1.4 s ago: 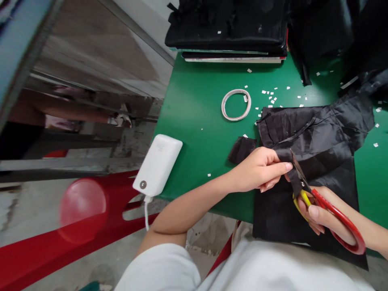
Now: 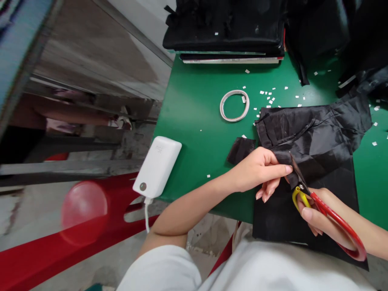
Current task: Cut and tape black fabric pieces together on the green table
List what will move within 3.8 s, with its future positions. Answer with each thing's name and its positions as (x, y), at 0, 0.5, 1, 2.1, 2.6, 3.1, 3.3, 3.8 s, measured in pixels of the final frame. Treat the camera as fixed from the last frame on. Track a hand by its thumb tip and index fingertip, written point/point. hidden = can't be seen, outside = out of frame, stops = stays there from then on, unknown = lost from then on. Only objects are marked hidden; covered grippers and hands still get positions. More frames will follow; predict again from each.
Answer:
crumpled shiny black fabric piece: (325, 141) (325, 141) (324, 141) (324, 141) (323, 141) (329, 150) stops
left hand: (294, 170)/(275, 191) (298, 172)/(273, 186) (293, 168)/(281, 185) (293, 152)/(268, 179) (292, 150)/(266, 181) (297, 154)/(278, 171) (298, 155)/(273, 175) (297, 164)/(271, 187)
right hand: (298, 210)/(309, 220) (301, 196)/(307, 219) (300, 196)/(308, 217) (294, 197)/(311, 217) (294, 201)/(313, 216) (301, 197)/(310, 215) (306, 199)/(310, 215) (315, 205)/(305, 226)

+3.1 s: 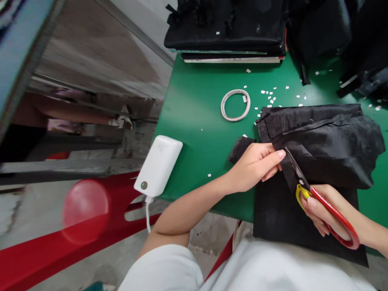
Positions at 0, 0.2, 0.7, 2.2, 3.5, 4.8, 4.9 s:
left hand: (298, 154)/(279, 171) (299, 154)/(274, 174) (298, 164)/(272, 186) (294, 163)/(274, 185) (296, 151)/(276, 169) (298, 158)/(278, 174) (297, 158)/(277, 174)
right hand: (302, 196)/(311, 215) (307, 199)/(310, 215) (316, 204)/(306, 225) (304, 196)/(311, 223) (316, 203)/(306, 219) (301, 194)/(310, 219) (300, 194)/(310, 219)

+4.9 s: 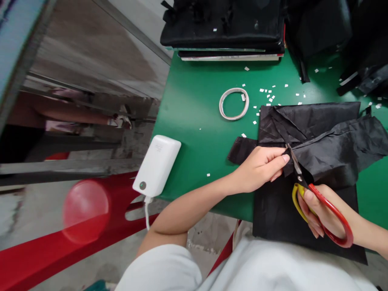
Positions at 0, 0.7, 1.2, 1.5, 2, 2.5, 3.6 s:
scissors with red and yellow handles: (311, 196) (311, 194) (313, 194) (312, 194) (309, 200) (310, 213) (345, 173)
crumpled shiny black fabric piece: (335, 151) (337, 151) (341, 151) (341, 151) (336, 151) (324, 144) (323, 143)
left hand: (296, 157)/(276, 174) (291, 155)/(272, 168) (282, 133)/(270, 148) (278, 128)/(274, 118) (285, 141)/(305, 150) (284, 138)/(278, 137) (289, 160)/(293, 159)
right hand: (299, 193)/(310, 219) (300, 192)/(309, 217) (307, 190)/(309, 216) (305, 192)/(309, 216) (300, 200)/(310, 220) (314, 254)/(315, 230) (357, 179)/(324, 190)

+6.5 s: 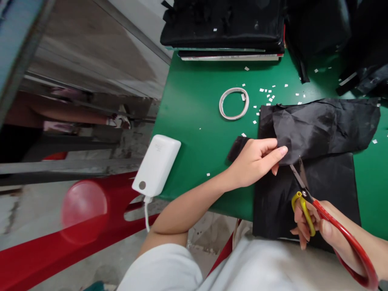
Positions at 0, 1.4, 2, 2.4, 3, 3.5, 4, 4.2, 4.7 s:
left hand: (291, 150)/(274, 167) (305, 167)/(278, 176) (303, 166)/(278, 178) (304, 166)/(278, 177) (303, 164)/(279, 176) (294, 162)/(280, 175) (295, 162)/(279, 173) (298, 159)/(278, 173) (298, 158)/(278, 173)

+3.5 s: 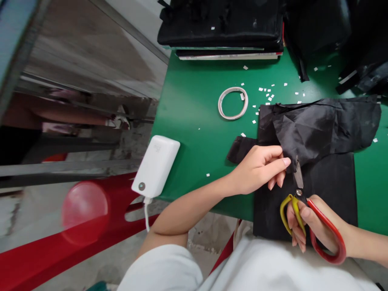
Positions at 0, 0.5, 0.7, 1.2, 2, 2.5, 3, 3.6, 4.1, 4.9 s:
left hand: (294, 162)/(279, 175) (295, 162)/(279, 173) (298, 159)/(278, 173) (298, 158)/(278, 173) (295, 157)/(276, 173) (293, 162)/(278, 181) (292, 162)/(276, 182) (296, 168)/(276, 188) (297, 171)/(277, 191) (297, 172)/(279, 194)
right hand: (300, 209)/(292, 235) (298, 207)/(296, 235) (298, 206)/(297, 236) (294, 207)/(303, 242) (311, 213)/(295, 233) (314, 215)/(289, 226) (313, 222)/(288, 228) (314, 211)/(290, 227) (313, 203)/(289, 225) (312, 202)/(290, 224)

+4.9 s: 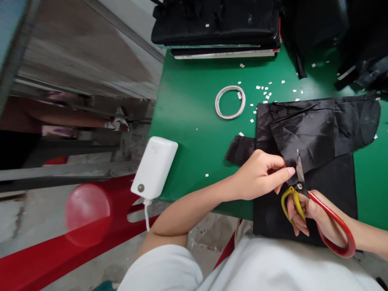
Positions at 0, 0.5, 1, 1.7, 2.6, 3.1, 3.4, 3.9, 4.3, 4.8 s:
crumpled shiny black fabric piece: (321, 132) (321, 132) (320, 131) (319, 133) (319, 137) (321, 138) stops
left hand: (296, 171)/(277, 194) (295, 171)/(278, 193) (294, 170)/(279, 191) (295, 156)/(275, 175) (293, 155)/(273, 179) (292, 162)/(272, 186) (293, 165)/(275, 187) (295, 169)/(280, 194) (295, 169)/(287, 193) (301, 171)/(285, 193)
right hand: (311, 201)/(289, 223) (309, 202)/(292, 225) (304, 201)/(301, 230) (299, 201)/(300, 230) (305, 206)/(297, 228) (308, 205)/(292, 225) (308, 203)/(293, 223) (304, 200)/(292, 224) (302, 198)/(293, 225) (302, 198)/(300, 228)

